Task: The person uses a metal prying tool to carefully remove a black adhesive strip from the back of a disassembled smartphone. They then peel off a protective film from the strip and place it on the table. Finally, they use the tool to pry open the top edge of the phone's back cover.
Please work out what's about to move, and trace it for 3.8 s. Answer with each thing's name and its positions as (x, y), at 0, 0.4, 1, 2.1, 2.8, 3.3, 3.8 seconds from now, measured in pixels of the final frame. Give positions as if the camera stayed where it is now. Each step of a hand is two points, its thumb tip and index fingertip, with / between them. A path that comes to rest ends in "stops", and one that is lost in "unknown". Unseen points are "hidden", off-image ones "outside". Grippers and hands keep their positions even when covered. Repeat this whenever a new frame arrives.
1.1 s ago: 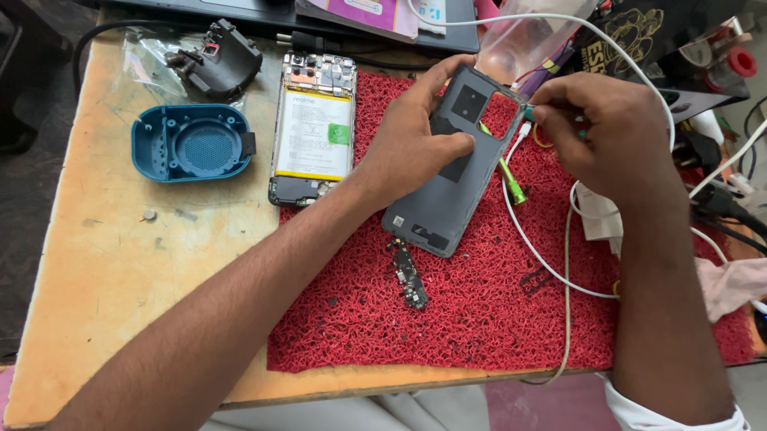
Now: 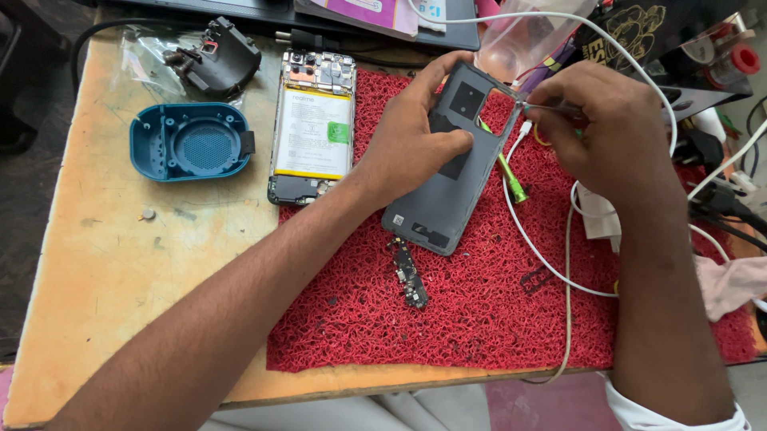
gray phone back cover: (453, 160) (453, 158) (452, 156) (443, 174) stops
thin metal prying tool: (545, 109) (545, 110) (538, 116) (490, 171) (484, 155) (484, 147) (489, 107)
left hand: (465, 137)/(468, 52) (465, 136)/(467, 49) (462, 130)/(459, 49) (487, 152)/(495, 93) (480, 174)/(494, 119) (468, 157)/(492, 105) (438, 76)/(454, 34)
right hand: (533, 113)/(541, 103) (528, 114)/(541, 102) (525, 121)/(531, 108) (499, 123)/(476, 103) (505, 122)/(484, 93) (510, 107)/(493, 92) (501, 112)/(502, 91)

